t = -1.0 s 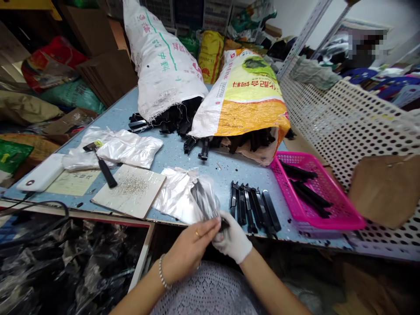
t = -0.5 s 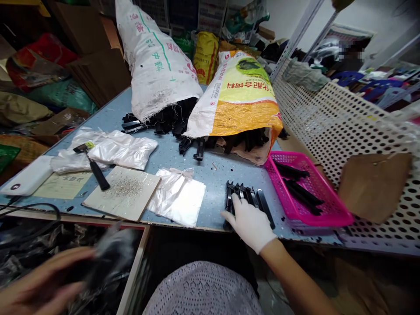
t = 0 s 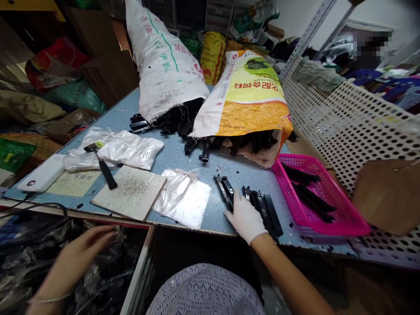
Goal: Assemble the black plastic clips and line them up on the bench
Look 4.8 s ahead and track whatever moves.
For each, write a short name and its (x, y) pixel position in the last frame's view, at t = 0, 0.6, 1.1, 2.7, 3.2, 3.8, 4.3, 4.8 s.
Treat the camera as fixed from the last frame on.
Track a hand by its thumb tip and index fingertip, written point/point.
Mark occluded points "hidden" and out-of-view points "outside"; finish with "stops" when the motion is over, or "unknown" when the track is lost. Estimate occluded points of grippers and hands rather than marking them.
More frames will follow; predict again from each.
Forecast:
black plastic clip set: (225, 192) (217, 215) (214, 219) hidden hidden hidden hidden hidden
black plastic clip set: (255, 203) (255, 203) (255, 203) (239, 207) (227, 211) (211, 210) hidden hidden
black plastic clip set: (272, 215) (272, 215) (272, 215) (272, 215) (272, 215) (272, 215) (265, 202) (248, 209)
small clear plastic bag: hidden hidden hidden hidden (192, 197) (206, 204) hidden hidden
left hand: (138, 226)/(139, 221) (191, 199)/(193, 201) (187, 200)/(196, 188) unknown
right hand: (228, 207)/(235, 189) (228, 217)/(224, 231) (224, 219)/(216, 232) (244, 221)/(250, 205) (232, 223)/(226, 230) (217, 210)/(209, 220) (257, 204)/(254, 195) (235, 213)/(227, 202)

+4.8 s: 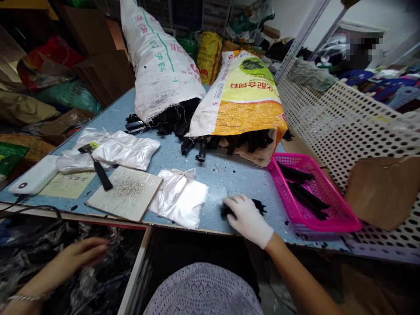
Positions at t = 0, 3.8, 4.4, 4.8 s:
left hand: (115, 240)/(115, 243) (181, 196)/(187, 187) (224, 200)/(225, 204) (220, 189)/(222, 192)

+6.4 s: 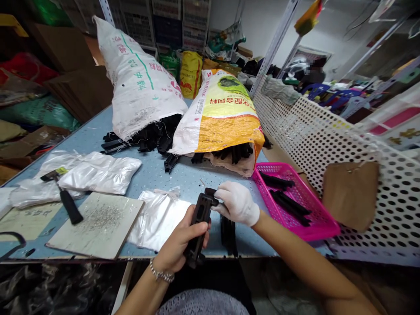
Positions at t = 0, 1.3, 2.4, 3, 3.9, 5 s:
black plastic clip set: (200, 226) (218, 226) (214, 218) stops
black plastic clip set: hidden hidden (196, 223) (198, 225) (188, 217) (189, 223)
left hand: (208, 222)/(206, 214) (215, 217)/(211, 205) (204, 211)/(202, 209) (206, 207)/(207, 211) (196, 220)/(192, 207) (195, 208)/(197, 205)
right hand: (211, 207)/(214, 199) (231, 151)/(237, 149) (206, 207)/(212, 226) (203, 251)/(211, 246) (197, 258)/(206, 249) (194, 257)/(205, 257)

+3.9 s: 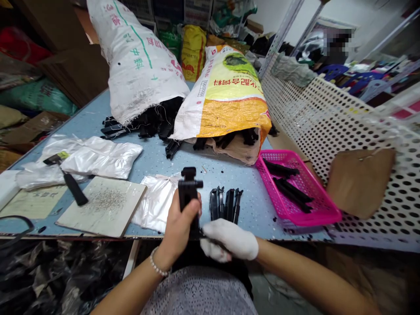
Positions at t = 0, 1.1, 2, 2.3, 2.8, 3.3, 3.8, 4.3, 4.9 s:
black plastic clip set: (190, 201) (191, 207) (218, 218) stops
black plastic clip set: hidden hidden hidden (207, 181) (202, 210) (200, 211) (205, 209) (208, 216) (208, 216)
black plastic clip set: hidden hidden hidden hidden hidden hidden hidden (214, 187) (201, 202)
left hand: (197, 203)/(194, 192) (196, 193)/(199, 190) (209, 199)/(206, 187) (208, 179)/(211, 176) (203, 195)/(208, 208) (200, 194)/(207, 204) (203, 205)/(196, 191) (209, 190)/(212, 175) (204, 204)/(199, 183)
right hand: (199, 239)/(208, 231) (196, 239)/(207, 239) (224, 140)/(225, 142) (218, 194)/(215, 186) (210, 190)/(217, 188) (200, 244)/(211, 235) (229, 144)/(232, 140) (225, 192)/(218, 201) (218, 187)/(217, 178)

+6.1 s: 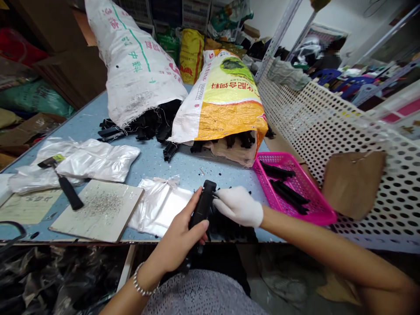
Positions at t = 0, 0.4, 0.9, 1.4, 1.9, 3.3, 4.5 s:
black plastic clip set: (205, 220) (205, 220) (205, 220) (205, 220) (205, 220) (205, 220) (198, 212)
black plastic clip set: (201, 214) (197, 213) (183, 209) (187, 217) (195, 214) (190, 242) hidden
left hand: (205, 220)/(197, 191) (203, 222)/(192, 189) (190, 204)/(182, 184) (191, 208)/(185, 195) (198, 220)/(189, 201) (161, 225)/(174, 209) (94, 258)/(95, 256)
right hand: (211, 200)/(221, 210) (211, 201)/(213, 201) (204, 210)/(207, 219) (210, 223)/(213, 220) (202, 248)/(199, 222) (200, 244)/(183, 259) (202, 234)/(204, 212)

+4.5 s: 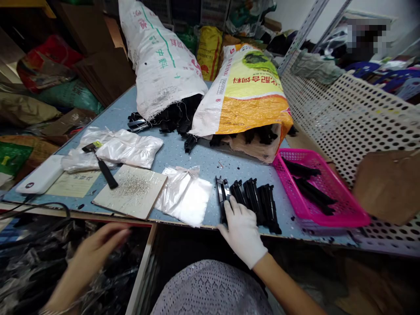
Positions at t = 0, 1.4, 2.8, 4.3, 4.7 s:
black plastic clip set: (238, 193) (238, 193) (232, 174) (215, 215) (208, 204)
black plastic clip set: (223, 198) (210, 201) hidden hidden hidden
small clear plastic bag: hidden hidden hidden (195, 188) (204, 196)
left hand: (134, 228)/(133, 228) (205, 238)/(215, 212) unknown
right hand: (223, 221)/(225, 201) (210, 217)/(208, 207) (243, 169)/(234, 163) (230, 220)/(214, 235) (212, 211)/(211, 218)

